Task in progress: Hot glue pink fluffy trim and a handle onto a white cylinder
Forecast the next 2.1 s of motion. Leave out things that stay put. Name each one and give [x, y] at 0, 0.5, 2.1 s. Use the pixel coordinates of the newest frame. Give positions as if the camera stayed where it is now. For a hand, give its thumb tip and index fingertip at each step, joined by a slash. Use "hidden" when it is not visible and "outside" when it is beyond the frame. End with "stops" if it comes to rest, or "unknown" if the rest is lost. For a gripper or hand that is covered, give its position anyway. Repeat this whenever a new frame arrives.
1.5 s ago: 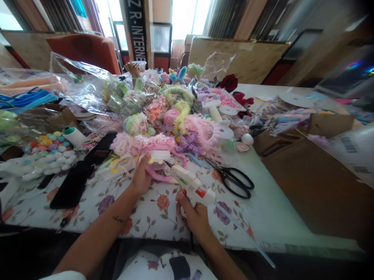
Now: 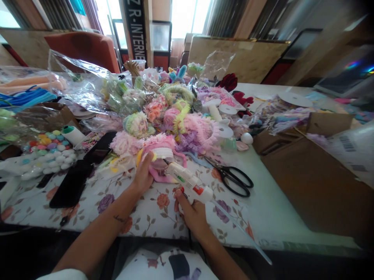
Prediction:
left hand: [151, 149]/[160, 149] [151, 149]/[160, 148] [157, 154]/[162, 148]

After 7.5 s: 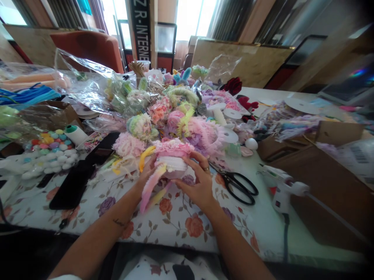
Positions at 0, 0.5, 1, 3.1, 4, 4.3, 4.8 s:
white cylinder with pink fluffy trim and handle: [172, 161] [171, 162] [170, 161] [164, 155] [161, 151] [163, 156] [164, 155]
black scissors: [230, 180] [230, 180] [230, 180] [230, 180] [230, 180] [230, 181] [237, 182]
right hand: [173, 177]/[182, 157] [173, 178]/[181, 158] [173, 178]/[181, 158] [149, 172]/[158, 188] [187, 179]/[185, 180] [237, 187]/[238, 180] [241, 188]/[245, 184]

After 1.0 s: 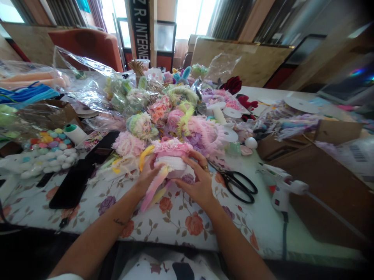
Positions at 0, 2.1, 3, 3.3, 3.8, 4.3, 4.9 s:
white cylinder with pink fluffy trim and handle: [171, 160] [165, 154] [161, 150] [163, 155] [164, 154] [168, 169] [168, 168]
black scissors: [229, 179] [229, 179] [229, 179] [230, 179] [237, 181] [214, 222] [203, 219]
right hand: [173, 177]/[181, 157] [149, 171]/[158, 187] [187, 178]/[185, 179] [236, 186]/[238, 179] [241, 187]/[244, 183] [223, 237]/[217, 235] [209, 223]/[201, 236]

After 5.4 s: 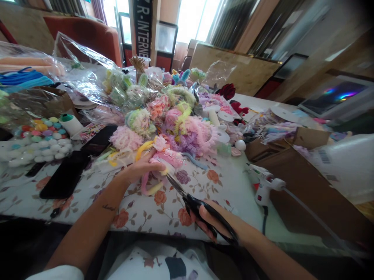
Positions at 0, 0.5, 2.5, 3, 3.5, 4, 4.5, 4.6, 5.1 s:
white cylinder with pink fluffy trim and handle: [166, 162] [166, 162] [166, 163] [165, 162] [163, 151] [162, 149] [155, 142] stops
black scissors: [195, 206] [194, 206] hidden [198, 210] [239, 184] [237, 177] stops

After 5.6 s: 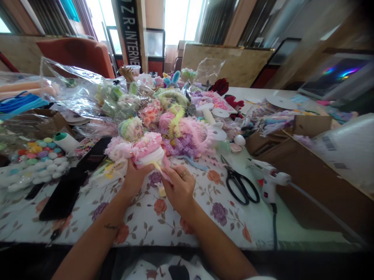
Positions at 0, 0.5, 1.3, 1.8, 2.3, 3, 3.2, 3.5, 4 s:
white cylinder with pink fluffy trim and handle: [150, 152] [153, 156] [155, 159] [158, 158] [156, 161] stops
left hand: [155, 163]/[141, 146] [158, 165]/[145, 143] [157, 166]/[152, 148] [157, 166]/[155, 150] [156, 170]/[152, 157] [159, 169]/[156, 153] [158, 168]/[158, 157] [160, 171]/[159, 157] [159, 167]/[155, 160]
right hand: [166, 171]/[160, 169] [167, 164]/[166, 167] [166, 165]/[166, 168] [168, 166]/[169, 168] [160, 179]/[154, 179] [165, 170]/[168, 175] [165, 168]/[168, 173] [164, 169]/[169, 172] [161, 170]/[167, 173]

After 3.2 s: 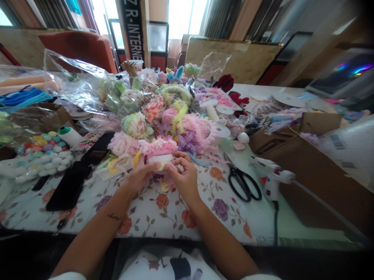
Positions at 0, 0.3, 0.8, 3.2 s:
right hand: [168, 164]/[171, 168] [168, 164]/[172, 167] [164, 165]/[171, 168] [166, 164]/[178, 154]

